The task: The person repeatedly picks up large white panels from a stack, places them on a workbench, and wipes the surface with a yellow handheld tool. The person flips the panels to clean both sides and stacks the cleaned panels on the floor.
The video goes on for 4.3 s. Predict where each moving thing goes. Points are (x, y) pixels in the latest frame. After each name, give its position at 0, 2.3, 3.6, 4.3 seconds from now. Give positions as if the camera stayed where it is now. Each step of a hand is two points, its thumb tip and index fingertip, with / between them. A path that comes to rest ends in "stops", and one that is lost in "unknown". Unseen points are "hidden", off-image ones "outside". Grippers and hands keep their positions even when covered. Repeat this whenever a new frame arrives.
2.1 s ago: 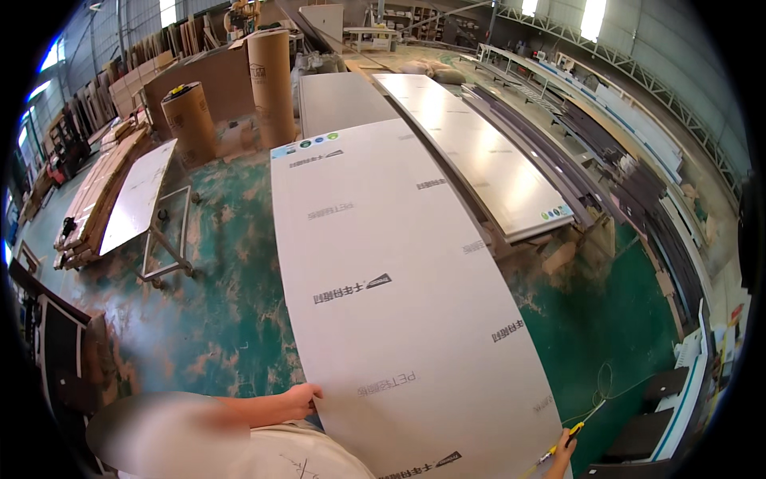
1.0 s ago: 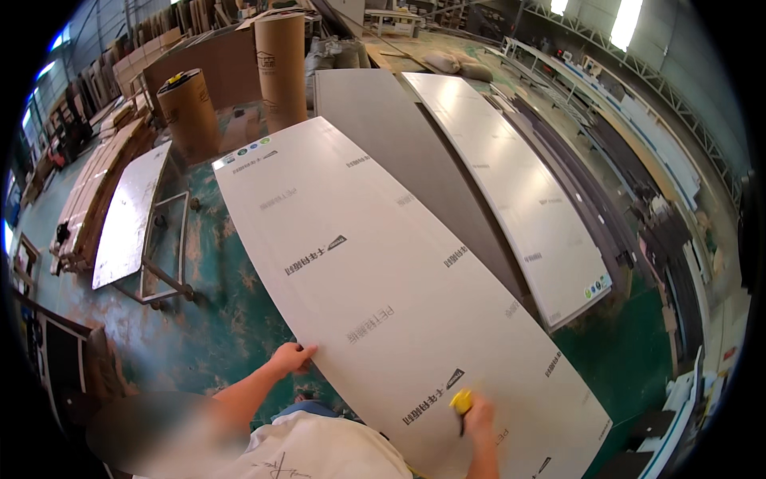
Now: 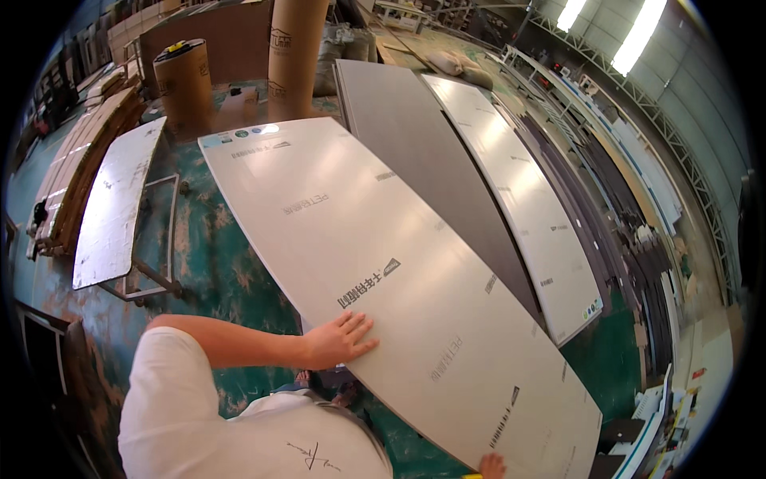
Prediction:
large white printed panel: (401, 287) (497, 229) (468, 390) (505, 371)
yellow air blow gun with hose: (474, 475) (685, 372) outside hidden
left hand: (347, 347)/(376, 338) (397, 18)/(386, 6) (284, 275)/(299, 282) (369, 331)/(342, 321)
right hand: (468, 472)/(490, 457) (678, 357)/(691, 348) outside outside

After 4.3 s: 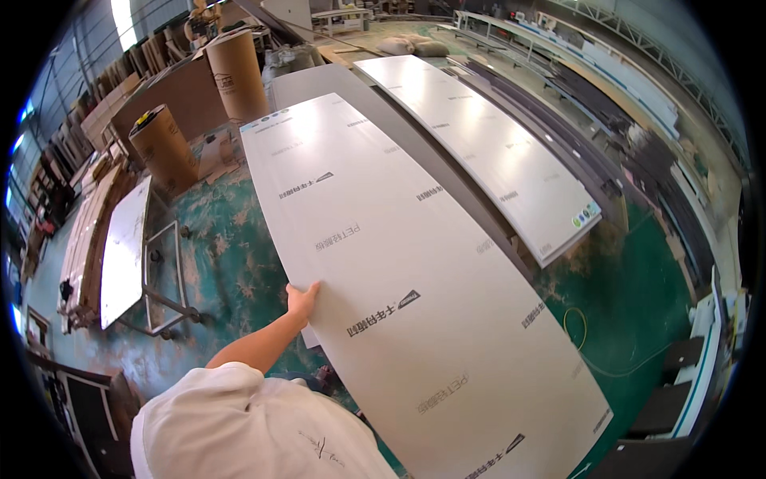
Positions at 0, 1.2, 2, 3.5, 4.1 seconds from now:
large white printed panel: (401, 275) (337, 153) (412, 216) (601, 177) hidden
yellow air blow gun with hose: hidden (481, 379) (448, 431) (662, 350) (673, 316)
left hand: (317, 284)/(297, 282) (314, 203)/(300, 208) (375, 287)/(370, 267) (630, 303)/(620, 303) (627, 279)/(624, 279)
right hand: (550, 453)/(549, 451) (473, 366)/(477, 364) (436, 445)/(437, 444) (660, 356)/(656, 350) (673, 320)/(671, 316)

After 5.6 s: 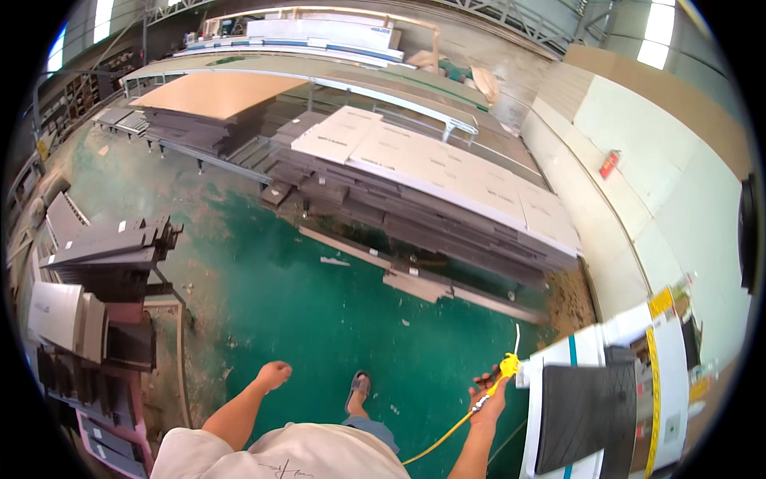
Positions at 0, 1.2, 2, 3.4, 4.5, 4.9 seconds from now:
yellow air blow gun with hose: (509, 366) (381, 167) (362, 181) (398, 310) outside outside
small white printed panel: (337, 133) (337, 133) (328, 140) (419, 286) (524, 420) (523, 412)
left hand: (289, 370)/(289, 370) (325, 186)/(324, 191) (304, 188)/(304, 195) (336, 183)/(330, 199) (538, 330)/(546, 318) (547, 437)/(558, 434)
right hand: (509, 376)/(495, 368) (380, 170)/(378, 177) (355, 185)/(354, 186) (385, 300)/(385, 299) outside outside

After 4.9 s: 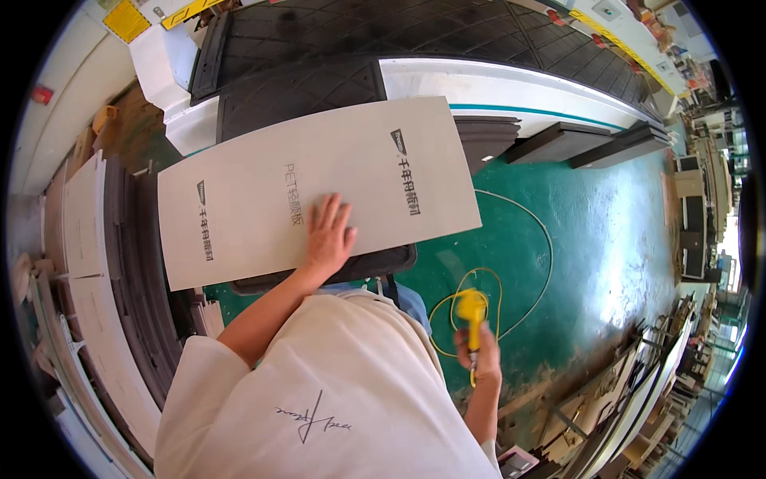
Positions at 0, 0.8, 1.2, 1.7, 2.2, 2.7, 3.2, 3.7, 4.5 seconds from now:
yellow air blow gun with hose: (472, 308) (389, 245) (271, 224) (304, 233) (403, 221) (515, 263) (472, 306) (434, 309) (282, 285)
left hand: (351, 230)/(346, 207) (238, 238)/(219, 228) (167, 238)/(162, 238) (198, 161)/(179, 154) (325, 153)/(309, 128) (453, 177)/(458, 149) (378, 185)/(373, 154) (361, 193)/(357, 166) (209, 265)/(212, 240)
right hand: (488, 320)/(464, 333) (404, 247)/(395, 250) (282, 222)/(280, 227) (318, 226)/(319, 236) (417, 229)/(409, 237) (526, 276)/(511, 267) (485, 319)/(470, 310) (445, 326)/(435, 310) (294, 302)/(289, 282)

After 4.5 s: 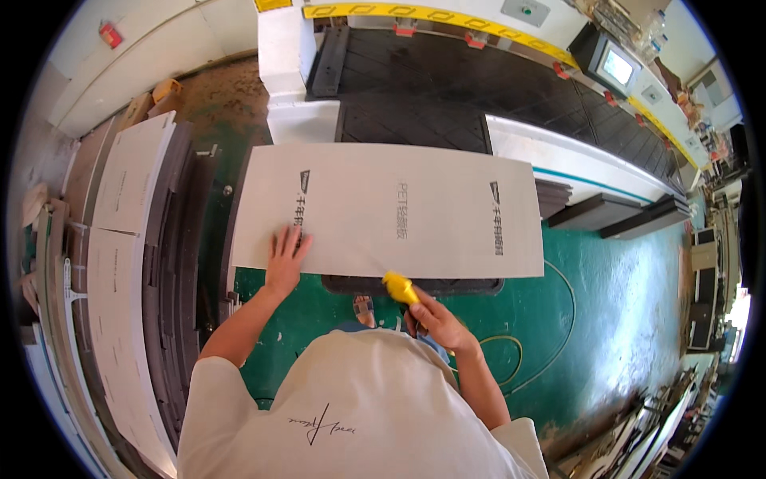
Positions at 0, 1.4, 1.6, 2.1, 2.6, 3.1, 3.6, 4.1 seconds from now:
yellow air blow gun with hose: (400, 289) (503, 183) (435, 225) (583, 200) (533, 226) (496, 217) (564, 295) (456, 247)
small white printed panel: (389, 211) (387, 113) (393, 114) (396, 115) (396, 112) (394, 113) (395, 113) (419, 118)
left hand: (292, 260)/(307, 235) (355, 78)/(318, 72) (358, 77)/(321, 72) (358, 77)/(324, 71) (358, 76)/(328, 63) (355, 77)/(323, 66) (355, 79)/(326, 59) (333, 72)/(315, 64)
right hand: (413, 305)/(402, 288) (495, 205)/(502, 183) (447, 242)/(439, 234) (573, 207)/(562, 200) (533, 236)/(522, 236) (511, 234)/(487, 234) (574, 304)/(564, 311) (459, 265)/(447, 260)

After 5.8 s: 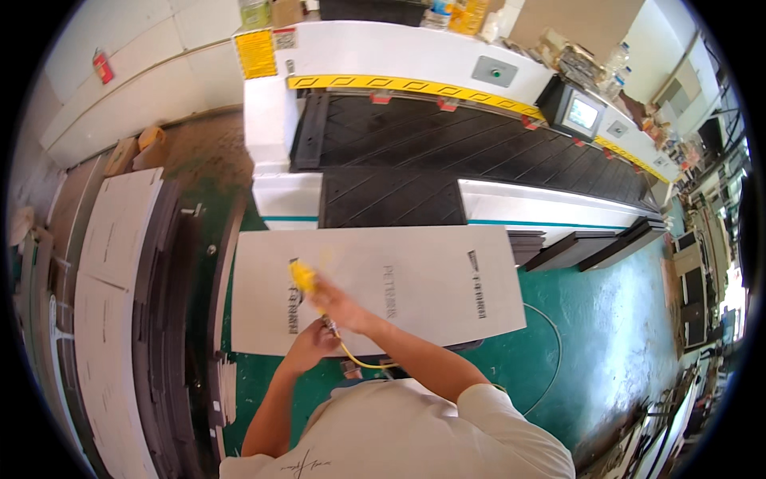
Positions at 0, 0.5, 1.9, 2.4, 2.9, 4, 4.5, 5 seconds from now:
yellow air blow gun with hose: (304, 278) (246, 347) (262, 344) stops
small metal scraper blade: hidden hidden (508, 228) (505, 227) (485, 229) (506, 226) (497, 228) (504, 227)
left hand: (336, 339)/(333, 323) (267, 343)/(267, 349) (284, 346)/(279, 359) stops
right hand: (311, 296)/(312, 279) (533, 98)/(534, 92) (507, 229)/(508, 227) (506, 231)/(507, 230) (483, 230)/(483, 228) (506, 230)/(507, 230) (496, 229)/(497, 230) (504, 229)/(504, 229)

